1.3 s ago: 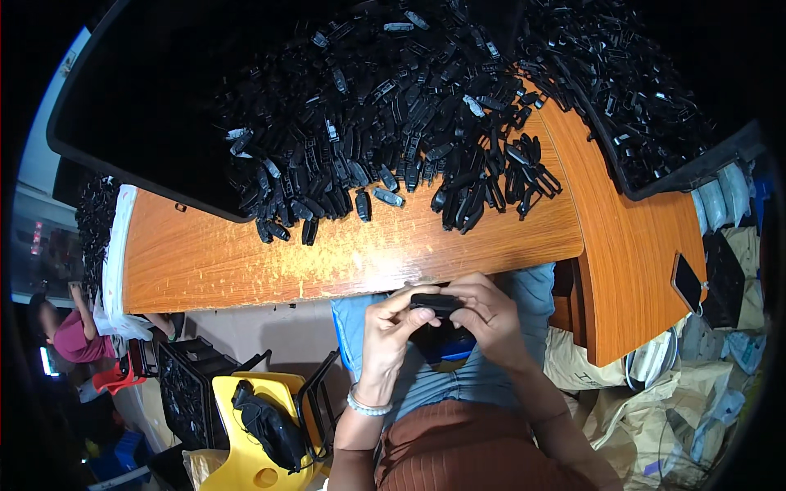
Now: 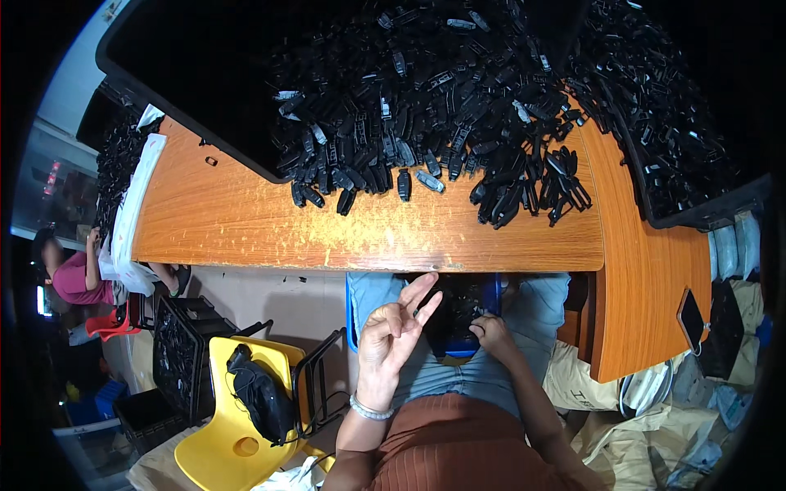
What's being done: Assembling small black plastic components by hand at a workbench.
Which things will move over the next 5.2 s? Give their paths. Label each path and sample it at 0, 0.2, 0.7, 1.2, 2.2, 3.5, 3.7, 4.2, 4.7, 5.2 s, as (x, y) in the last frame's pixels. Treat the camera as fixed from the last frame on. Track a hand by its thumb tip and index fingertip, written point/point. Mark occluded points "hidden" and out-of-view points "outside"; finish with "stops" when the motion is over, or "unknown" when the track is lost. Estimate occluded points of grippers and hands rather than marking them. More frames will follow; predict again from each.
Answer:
glossy black oval plastic shell: (429, 180) (429, 180) (429, 180) (440, 193) (476, 262) (462, 296) (457, 299) hidden hidden hidden
black plastic frame clip: hidden hidden hidden hidden (515, 252) (467, 295) (462, 299) hidden hidden hidden
glossy black oval plastic shell: (404, 185) (404, 185) (404, 185) (404, 185) (404, 185) (404, 185) (404, 185) (397, 191) (457, 270) (458, 283)
black plastic frame clip: hidden hidden hidden hidden hidden hidden hidden (505, 235) (508, 236) (489, 273)
left hand: (404, 323)/(395, 335) (402, 323)/(394, 337) (427, 285)/(425, 242) (432, 210)/(433, 191) (480, 278)/(478, 256) (460, 304)/(463, 283) (449, 303)/(460, 287) (409, 197)/(399, 199) (460, 275)/(456, 257) (461, 288)/(461, 266)
right hand: (471, 327)/(473, 324) (468, 327)/(470, 324) (478, 311)/(476, 311) (524, 211)/(518, 195) (515, 261)/(519, 240) (472, 310)/(469, 285) (478, 307)/(470, 294) (512, 239)/(517, 230) (506, 245)/(515, 233) (489, 286)/(483, 259)

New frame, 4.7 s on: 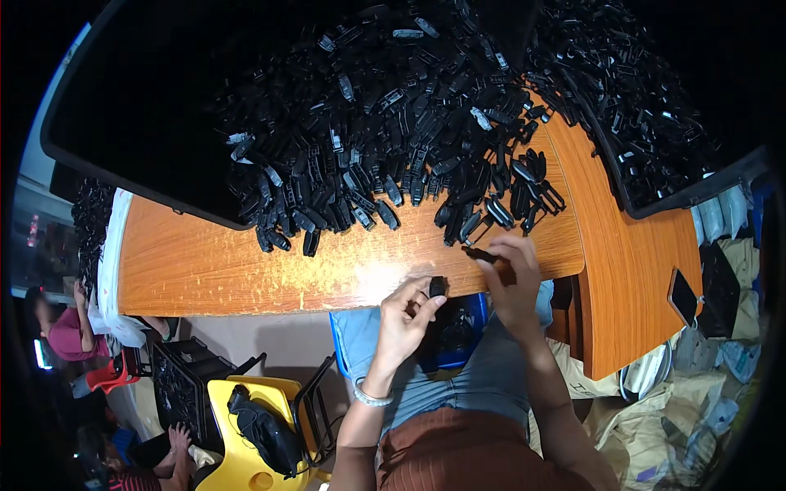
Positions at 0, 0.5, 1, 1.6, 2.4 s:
glossy black oval plastic shell: (437, 288) (439, 302) (442, 309) hidden hidden
black plastic frame clip: (481, 255) (465, 298) (452, 311) hidden hidden
glossy black oval plastic shell: (387, 215) (387, 215) (387, 215) (387, 215) (441, 296)
black plastic frame clip: (469, 227) (469, 227) (469, 227) (469, 227) (475, 297)
left hand: (438, 299)/(432, 282) (439, 315)/(436, 293) (447, 316)/(443, 294) (411, 267)/(414, 248) (439, 308)/(436, 282)
right hand: (480, 265)/(488, 252) (466, 311)/(458, 285) (457, 324)/(445, 300) (478, 298)/(470, 293) (472, 307)/(460, 295)

